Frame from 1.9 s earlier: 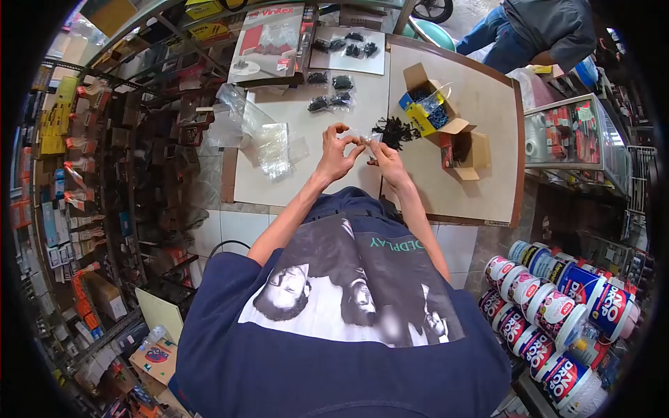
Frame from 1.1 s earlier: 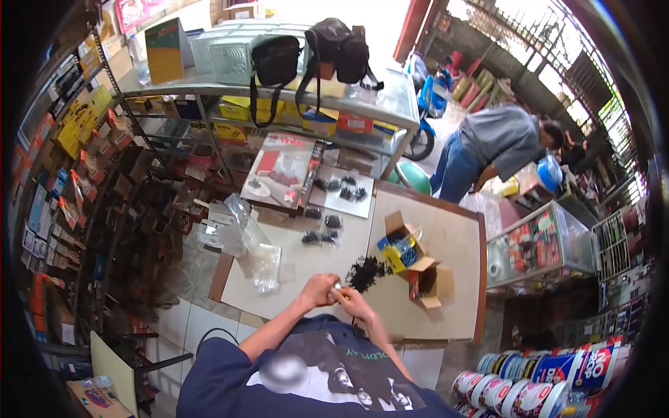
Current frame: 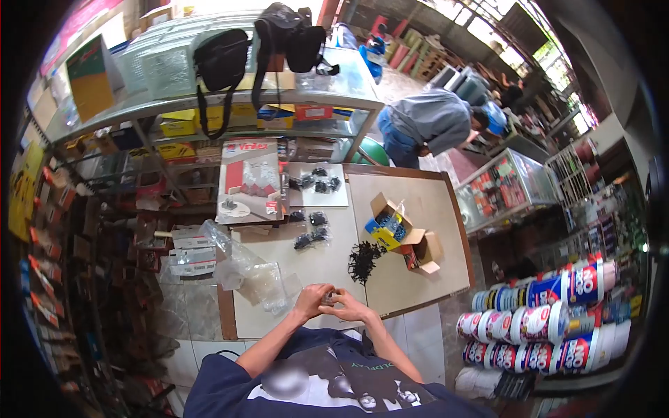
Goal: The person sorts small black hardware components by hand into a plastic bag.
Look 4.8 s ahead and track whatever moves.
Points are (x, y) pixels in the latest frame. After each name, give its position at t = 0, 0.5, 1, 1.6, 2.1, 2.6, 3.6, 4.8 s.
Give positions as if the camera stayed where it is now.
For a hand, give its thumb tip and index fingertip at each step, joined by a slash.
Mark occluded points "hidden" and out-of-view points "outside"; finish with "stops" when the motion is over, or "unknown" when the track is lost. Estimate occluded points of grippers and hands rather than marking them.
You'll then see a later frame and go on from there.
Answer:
small clear plastic bag: (330, 298) (343, 305) (340, 292) (320, 300) (319, 300) (318, 300) (318, 299) (346, 280)
pinch of small black screws: hidden hidden hidden hidden hidden hidden (382, 280) (374, 268)
left hand: (332, 303)/(334, 293) (345, 307)/(348, 298) (343, 299)/(341, 289) (328, 302)/(318, 296) (326, 302)/(316, 296) (324, 303)/(316, 296) (326, 303)/(317, 296) (356, 283)/(348, 275)
right hand: (323, 310)/(328, 304) (332, 307)/(337, 308) (340, 305)/(338, 298) (378, 261)/(379, 246) (383, 266)/(385, 253) (389, 278)/(389, 270) (380, 283)/(382, 277) (371, 272)/(370, 266)

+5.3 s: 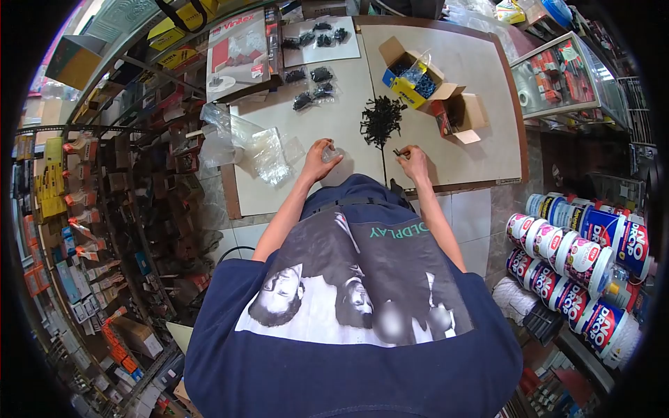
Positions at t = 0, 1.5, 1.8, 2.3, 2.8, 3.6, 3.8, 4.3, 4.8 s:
small clear plastic bag: (331, 153) (334, 150) (331, 151) (335, 149) (340, 142) (345, 141) (344, 139) (342, 133) (341, 134)
pinch of small black screws: (400, 153) (402, 149) (397, 151) (394, 141) (350, 137) hidden hidden hidden hidden
left hand: (341, 158)/(332, 150) (343, 154)/(334, 144) (339, 152)/(329, 143) (343, 152)/(334, 143) (354, 144)/(346, 131) (356, 146)/(348, 133) (353, 144)/(345, 133) (349, 140)/(339, 130) (354, 138)/(342, 131)
right hand: (398, 158)/(403, 151) (400, 148)/(410, 144) (394, 153)/(397, 149) (391, 141)/(393, 140) (341, 142)/(341, 136) (344, 148)/(340, 134) (342, 148)/(340, 134) (340, 147)/(340, 141) (347, 134)/(349, 126)

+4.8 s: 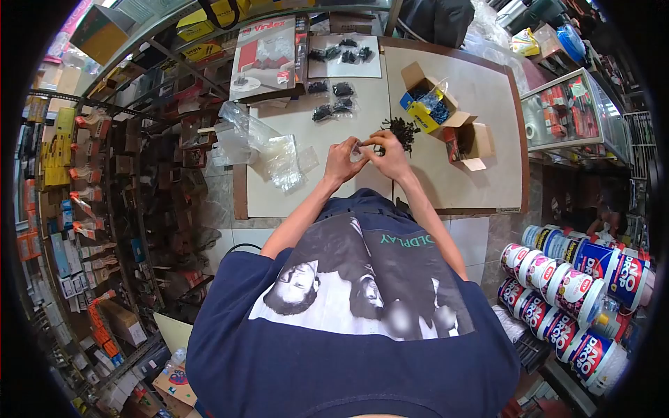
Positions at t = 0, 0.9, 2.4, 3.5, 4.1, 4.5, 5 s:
small clear plastic bag: (359, 149) (351, 171) stops
left hand: (369, 155)/(359, 146) (354, 179)/(344, 162) stops
right hand: (364, 150)/(367, 142) (407, 159)/(411, 158) (417, 167)/(417, 158) (402, 162)/(406, 155) (410, 167)/(412, 166) (360, 168)/(363, 162) (411, 159)/(413, 151)

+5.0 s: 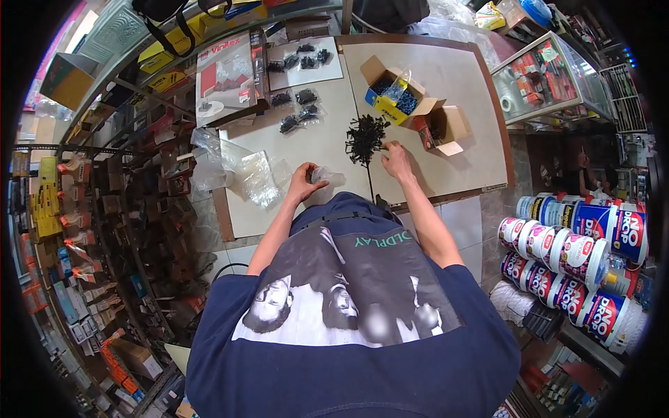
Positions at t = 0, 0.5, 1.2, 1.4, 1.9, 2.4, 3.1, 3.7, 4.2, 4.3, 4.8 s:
orange and brown cardboard box: (441, 127) (441, 127) (441, 127) (441, 127) (435, 127) (412, 149) (417, 152) (401, 149) (404, 147) (404, 145) (398, 142)
right hand: (384, 154)/(385, 146) (383, 154)/(387, 151) (335, 174)/(335, 165) (343, 168)/(345, 159) (442, 138)/(450, 125) (423, 161)/(436, 151) (425, 161)/(441, 150) (397, 161)/(425, 140) (395, 163)/(420, 139) (393, 161)/(418, 136) (389, 164)/(406, 136)

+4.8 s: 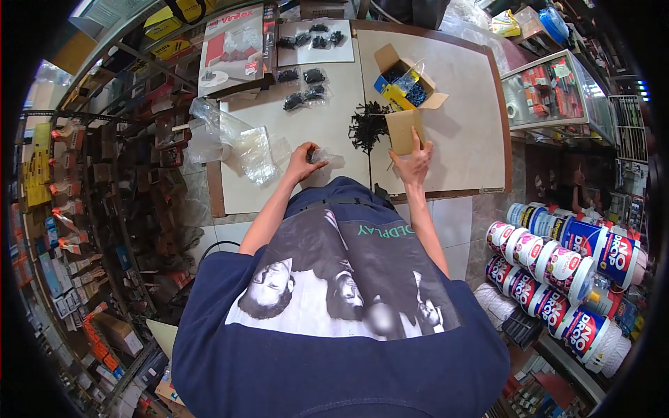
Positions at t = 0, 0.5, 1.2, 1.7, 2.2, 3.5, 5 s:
orange and brown cardboard box: (405, 133) (405, 132) (434, 136) (436, 140) stops
left hand: (325, 162)/(316, 152) (326, 163)/(317, 152) (326, 163)/(317, 152) (326, 163)/(317, 152) (326, 163)/(317, 152) (326, 164)/(318, 153) (311, 161)/(310, 146)
right hand: (393, 153)/(414, 128) (395, 152)/(413, 131) (421, 148)/(451, 142) (450, 168)/(446, 173) (392, 150)/(391, 134) (392, 157)/(393, 153) (343, 176)/(341, 167)

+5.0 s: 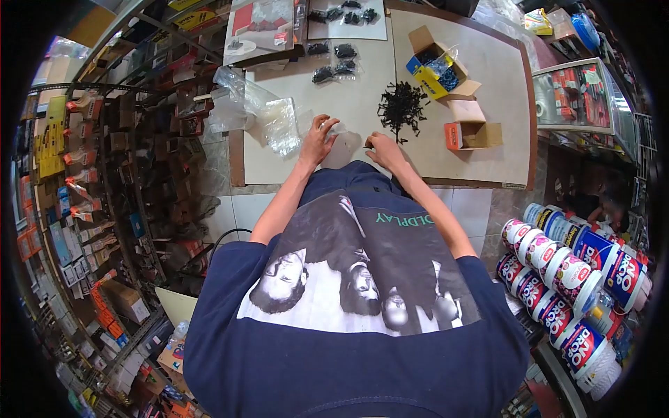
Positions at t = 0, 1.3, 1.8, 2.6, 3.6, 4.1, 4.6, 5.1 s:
left hand: (338, 135)/(338, 120) (334, 143)/(330, 136) (344, 143)/(338, 132) (344, 138)/(340, 134) (343, 142)/(341, 124) (346, 142)/(343, 122) (344, 143)/(342, 123) (338, 139)/(334, 122)
right hand: (369, 154)/(368, 144) (350, 135)/(359, 133) (401, 146)/(405, 140) (391, 131)/(392, 127) (404, 145)/(406, 136) (400, 122)/(401, 116) (355, 126)/(357, 120) (414, 134)/(423, 128)

